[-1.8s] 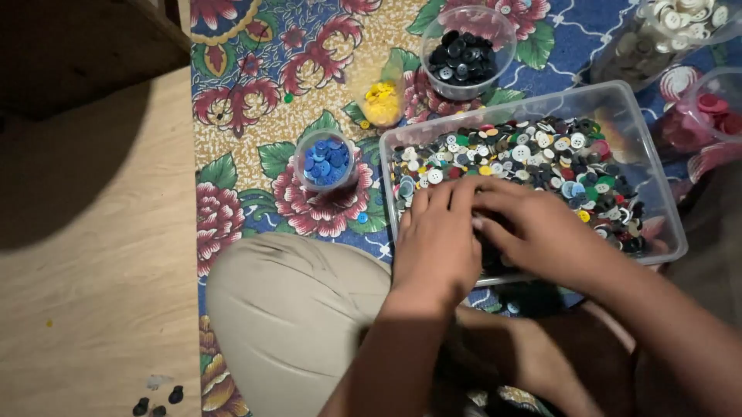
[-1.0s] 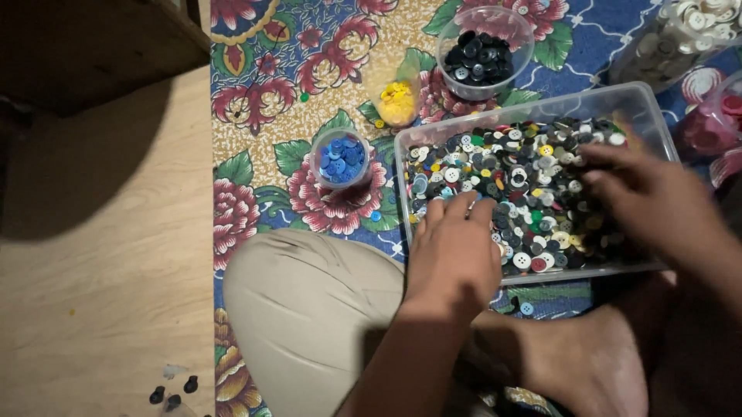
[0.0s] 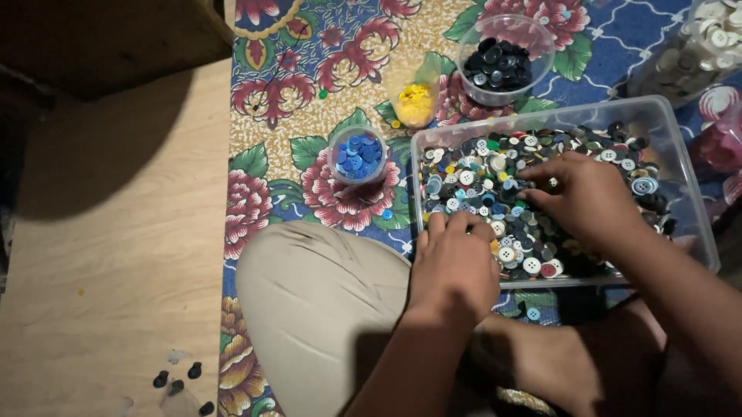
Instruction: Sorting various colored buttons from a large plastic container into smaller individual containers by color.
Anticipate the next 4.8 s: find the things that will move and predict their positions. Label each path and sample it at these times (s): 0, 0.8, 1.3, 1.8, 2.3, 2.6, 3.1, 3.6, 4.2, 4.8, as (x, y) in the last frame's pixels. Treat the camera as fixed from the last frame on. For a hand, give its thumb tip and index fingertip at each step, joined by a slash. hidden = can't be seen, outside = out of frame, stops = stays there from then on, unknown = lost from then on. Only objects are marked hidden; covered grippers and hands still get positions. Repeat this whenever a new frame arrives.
left hand: (487, 263)/(483, 239) (474, 223)/(478, 200) (448, 229)/(449, 204) (478, 206)/(477, 193) (378, 181)/(387, 177) (356, 174)/(354, 179) (479, 212)/(483, 194) (372, 177)/(388, 170) (345, 163)/(340, 159) (468, 229)/(461, 201)
right hand: (529, 200)/(527, 178) (543, 204)/(535, 181) (498, 194)/(489, 180) (517, 190)/(495, 163) (523, 212)/(521, 202) (501, 219)/(504, 208) (501, 223)/(498, 210) (487, 202)/(487, 172) (576, 193)/(572, 182) (530, 218)/(519, 196)

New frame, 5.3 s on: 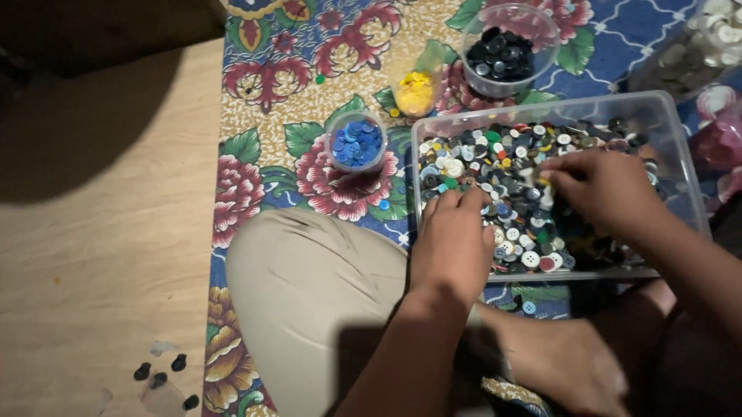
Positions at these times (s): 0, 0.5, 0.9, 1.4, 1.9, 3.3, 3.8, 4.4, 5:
left hand: (484, 234)/(484, 201) (528, 258)/(523, 228) (526, 227)/(528, 204) (370, 160)/(388, 150) (400, 181)/(380, 146) (477, 203)/(472, 187) (438, 177)/(419, 147) (513, 180)/(479, 127) (517, 205)/(502, 172)
right hand: (553, 180)/(549, 170) (575, 248)/(574, 229) (574, 213)/(566, 200) (548, 204)/(537, 185) (571, 199)/(568, 184) (551, 199)/(541, 199) (513, 178)/(516, 161) (541, 162)/(552, 148) (628, 219)/(625, 203)

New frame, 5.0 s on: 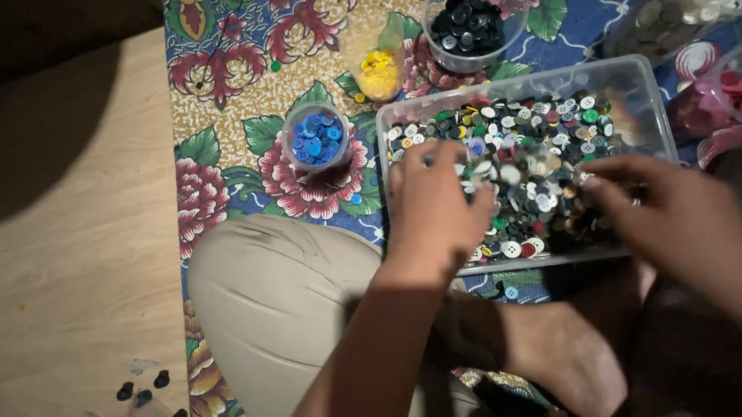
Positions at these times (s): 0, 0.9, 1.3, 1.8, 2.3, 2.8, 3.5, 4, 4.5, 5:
left hand: (481, 191)/(463, 155) (441, 174)/(455, 135) (481, 211)/(487, 182) (459, 209)/(467, 176) (460, 208)/(468, 178) (486, 213)/(491, 202) (290, 160)/(291, 157) (463, 243)/(465, 257) (465, 230)/(472, 181) (434, 232)/(439, 199)
right hand: (597, 193)/(593, 175) (586, 163)/(580, 127) (513, 182)/(498, 166) (494, 127)/(498, 106) (512, 136)/(516, 137) (518, 209)/(508, 206) (546, 192)/(563, 153) (527, 253)/(496, 253) (571, 193)/(525, 151) (547, 169)/(545, 151)

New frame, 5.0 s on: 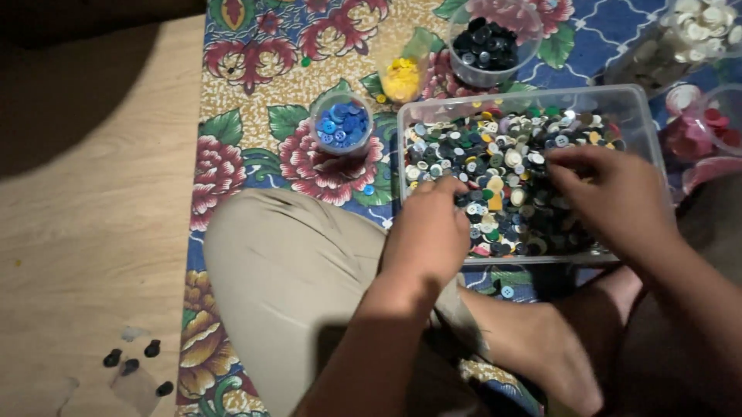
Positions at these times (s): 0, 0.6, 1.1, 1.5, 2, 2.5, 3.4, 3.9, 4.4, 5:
small yellow button: hidden hidden hidden hidden (527, 151) (501, 192) (491, 199) (496, 204) (509, 195) (520, 200)
left hand: (454, 217)/(461, 190) (450, 225)/(459, 199) (447, 212)/(456, 188) (448, 209)/(455, 185) (478, 190)/(481, 172) (495, 204)/(496, 196) (483, 210)/(482, 200) (490, 216)/(488, 208) (501, 208)/(500, 197) (509, 214)/(514, 194)
right hand: (559, 176)/(557, 163) (540, 178)/(527, 170) (492, 196)/(474, 189) (480, 147)/(474, 127) (541, 157)/(527, 152) (516, 203)/(499, 207) (605, 194)/(613, 168) (595, 212)/(597, 208) (602, 208)/(610, 204) (577, 209)/(571, 204)

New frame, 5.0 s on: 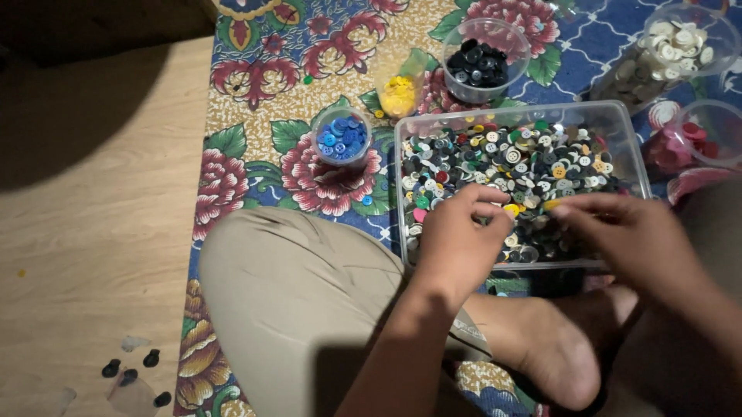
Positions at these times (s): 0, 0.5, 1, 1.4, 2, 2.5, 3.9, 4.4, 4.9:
small yellow button: (511, 210) (488, 212) hidden hidden hidden hidden hidden hidden hidden
small yellow button: (551, 205) (492, 214) hidden hidden hidden hidden hidden hidden hidden
green button: hidden hidden hidden hidden (491, 145) (528, 166) hidden hidden hidden
left hand: (501, 223)/(505, 203) (483, 224)/(484, 215) (384, 76)/(373, 82) (470, 173)/(465, 163) (453, 240)/(462, 220) (460, 246)/(465, 227) (469, 252)/(467, 226) (473, 249)/(472, 225) (475, 247)/(475, 227)
right hand: (567, 218)/(561, 213) (509, 230)/(494, 226) (515, 220)/(512, 203) (513, 209)/(514, 174) (520, 157)/(519, 139) (525, 179)/(538, 178) (524, 169)/(534, 168) (520, 173)/(518, 154) (573, 149)/(561, 153)

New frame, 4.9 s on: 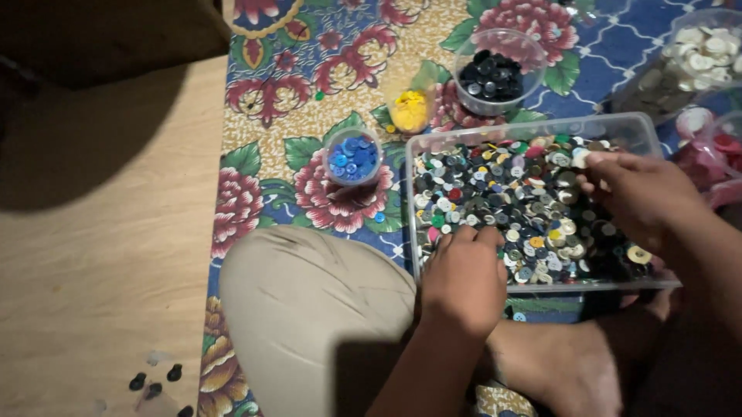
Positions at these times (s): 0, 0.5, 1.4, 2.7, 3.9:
cream white button: (581, 156) (604, 180) hidden hidden hidden
white button: hidden (568, 180) (587, 189) hidden hidden
left hand: (493, 265)/(493, 244) (504, 273)/(517, 251) (499, 278)/(510, 259) (537, 256)/(548, 231) (534, 264)/(514, 277)
right hand: (598, 161)/(585, 163) (573, 188)/(583, 184) (595, 196)/(595, 195) outside (573, 275)/(544, 274)

